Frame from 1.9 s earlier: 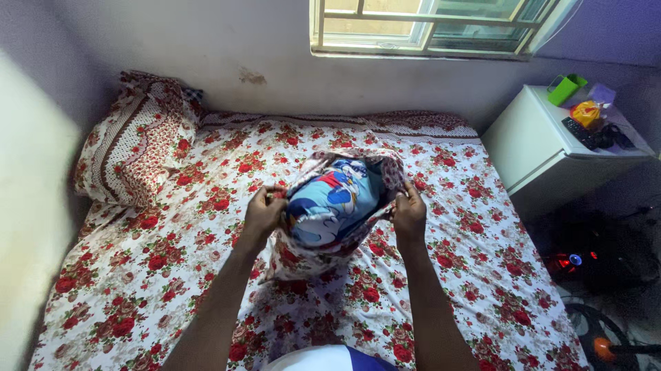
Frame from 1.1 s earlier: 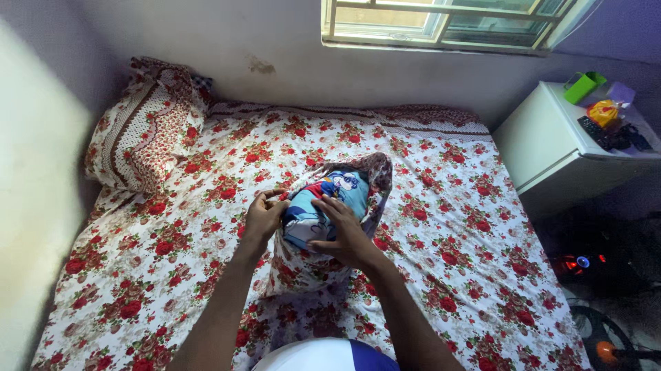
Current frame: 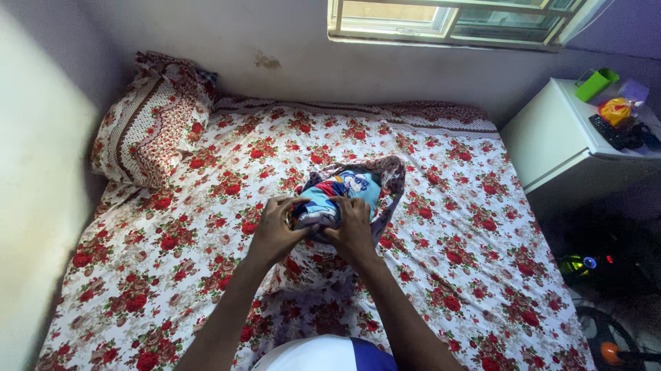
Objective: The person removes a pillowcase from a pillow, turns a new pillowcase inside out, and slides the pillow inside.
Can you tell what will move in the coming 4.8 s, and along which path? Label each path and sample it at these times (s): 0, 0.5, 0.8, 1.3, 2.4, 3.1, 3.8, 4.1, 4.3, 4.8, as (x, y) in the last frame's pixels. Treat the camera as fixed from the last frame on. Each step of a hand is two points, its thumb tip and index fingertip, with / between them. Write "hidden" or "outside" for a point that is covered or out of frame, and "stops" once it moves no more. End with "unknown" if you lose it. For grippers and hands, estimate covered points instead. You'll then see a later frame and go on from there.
left hand: (316, 226)/(305, 200) (297, 219)/(296, 195) (303, 219)/(296, 198) (312, 223)/(306, 196) (287, 202)/(283, 203) (283, 204)/(274, 208) (272, 210)/(279, 201) (293, 215)/(276, 211) (286, 220)/(277, 210) (280, 198)/(279, 200)
right hand: (325, 232)/(332, 198) (326, 236)/(338, 237) (312, 246)/(323, 255) (322, 233)/(321, 229) (322, 226)/(319, 206) (317, 229)/(314, 211) (317, 232)/(314, 213) (313, 235)/(311, 217) stops

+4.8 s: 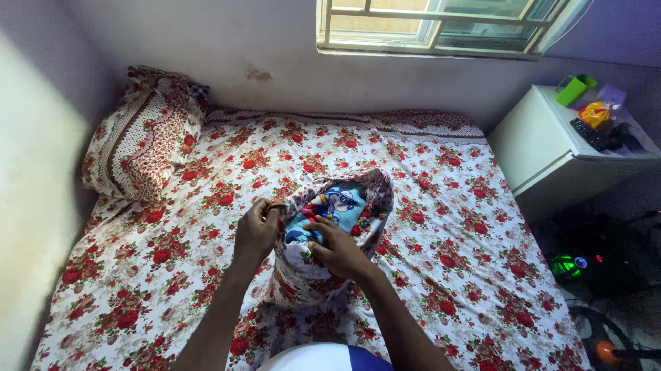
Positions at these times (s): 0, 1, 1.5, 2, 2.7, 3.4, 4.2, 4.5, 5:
red floral pillowcase: (308, 273) (307, 277) (309, 278) (316, 275) (305, 274) (290, 266) (300, 274) (315, 273) (319, 249)
blue cartoon-print pillow: (328, 212) (332, 215) (332, 218) (323, 230) (254, 243) (221, 253) (294, 240) (301, 246) (324, 208)
left hand: (274, 207)/(273, 210) (292, 223)/(295, 222) (294, 240)/(287, 215) (283, 243)/(280, 220) (310, 229)/(292, 198) (291, 206)/(292, 189) (293, 225)/(313, 204) (298, 242)/(285, 194) (237, 214)/(249, 209)
right hand: (308, 246)/(304, 228) (309, 250)/(309, 231) (319, 245)/(317, 230) (371, 217)/(382, 212) (337, 204)/(335, 208) (329, 219)/(328, 207) (335, 211)/(335, 188) (337, 214)/(340, 193) (383, 190)/(396, 171)

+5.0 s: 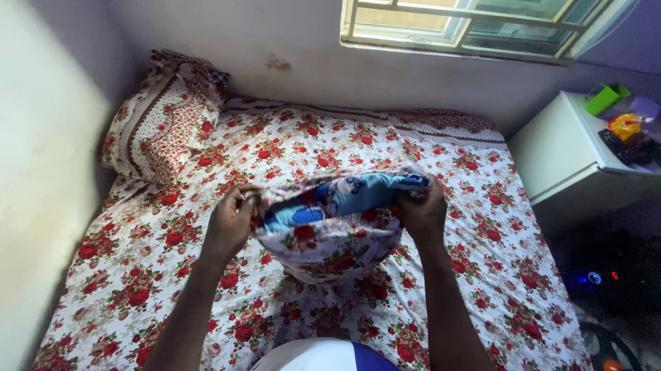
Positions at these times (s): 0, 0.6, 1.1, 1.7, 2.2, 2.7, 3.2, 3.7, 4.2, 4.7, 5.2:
red floral pillowcase: (328, 243) (337, 261) (332, 261) (334, 263) (338, 252) (336, 243) (335, 247) (339, 250) stops
blue cartoon-print pillow: (336, 202) (343, 222) (377, 214) (383, 217) (401, 204) (420, 222) (373, 231) (369, 226) (376, 242) (374, 238) (371, 233)
left hand: (249, 202)/(261, 198) (280, 202)/(290, 196) (296, 220)/(292, 231) (292, 209)/(297, 205) (307, 211)/(314, 213) (282, 195)/(286, 188) (298, 203)/(302, 194) (321, 239)/(320, 201) (326, 237)/(327, 215) (329, 234)/(329, 214) (328, 230)/(315, 204)
right hand: (397, 188)/(412, 169) (361, 214)/(375, 185) (325, 227)/(320, 220) (322, 241)/(317, 210) (320, 215)/(334, 212) (357, 209)/(358, 198) (376, 217)/(381, 202) (365, 207)/(379, 202) (346, 208)/(348, 203) (335, 204)/(342, 198) (337, 186)/(333, 182)

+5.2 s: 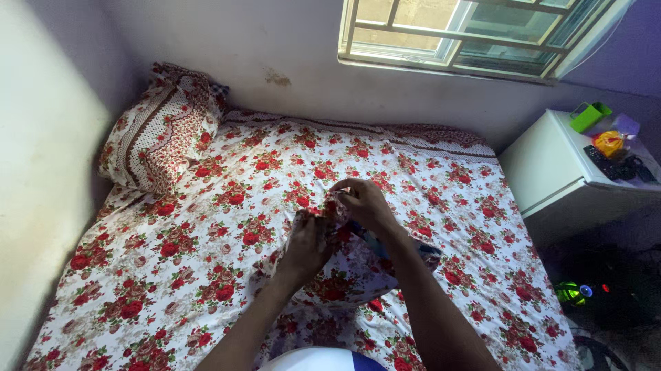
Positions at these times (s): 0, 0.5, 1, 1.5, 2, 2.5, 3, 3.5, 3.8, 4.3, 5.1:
red floral pillowcase: (341, 262) (336, 263) (327, 250) (329, 253) (330, 249) (329, 246) (333, 244) (330, 251) (318, 255) (289, 266) (185, 267)
blue cartoon-print pillow: (372, 242) hidden hidden hidden (382, 227) hidden hidden hidden hidden hidden hidden
left hand: (329, 238)/(317, 213) (330, 229)/(322, 224) (308, 209)/(314, 196) (309, 228)/(303, 219) (287, 217)/(285, 209) (283, 213)/(278, 206) (289, 217)/(287, 202) (284, 223)/(280, 210) (270, 241)/(254, 232) (275, 281)/(269, 269) (186, 328)/(170, 290)
right hand: (338, 195)/(334, 191) (325, 225)/(329, 210) (341, 236)/(345, 222) (335, 232)/(338, 219) (400, 238)/(398, 219) (401, 225)/(409, 225) (386, 239)/(392, 248) (381, 249)/(391, 228) (373, 252)/(375, 213) (328, 269)/(332, 236) (234, 288)/(249, 254)

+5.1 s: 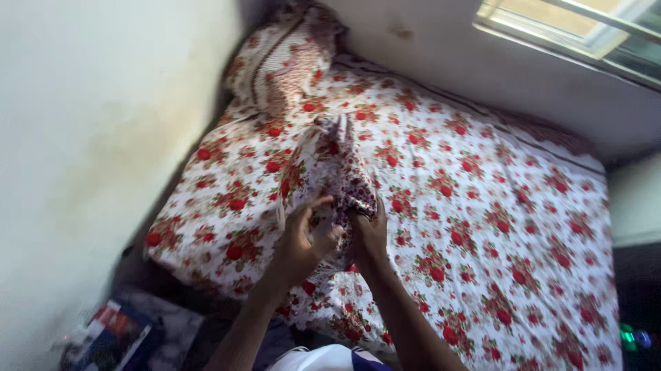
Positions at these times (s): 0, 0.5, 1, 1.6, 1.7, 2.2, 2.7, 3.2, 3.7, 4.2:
red floral pillowcase: (326, 183) (314, 220) (308, 243) (265, 275) (259, 283) (250, 309) (247, 321) (259, 310) (248, 325) (249, 334)
left hand: (334, 229)/(322, 196) (332, 280)/(294, 245) (259, 275)/(260, 265) (199, 283)/(201, 283) (195, 295)/(198, 295) (180, 332)/(157, 316) (162, 339)/(157, 321) (165, 323)/(180, 311) (154, 315)/(156, 301) (162, 337)/(166, 316)
right hand: (353, 214)/(367, 191) (316, 237)/(309, 238) (342, 244)/(335, 237) (320, 240)/(336, 211) (320, 230)/(335, 191) (306, 193)/(311, 212) (302, 211)/(294, 214) (316, 197)/(307, 195) (292, 288)/(278, 245) (297, 243)/(295, 235)

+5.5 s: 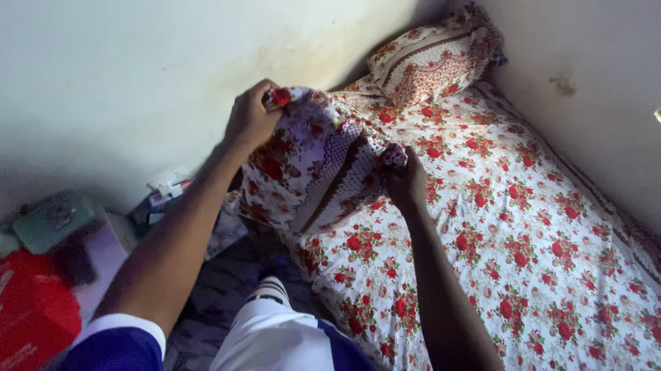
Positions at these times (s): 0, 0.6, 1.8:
red floral pillowcase: (310, 163) (318, 92) (337, 74)
left hand: (276, 112)/(277, 96) (325, 39)/(320, 7) (377, 85)/(393, 94)
right hand: (382, 163)/(393, 156) (388, 120)/(404, 107) (468, 235)/(478, 231)

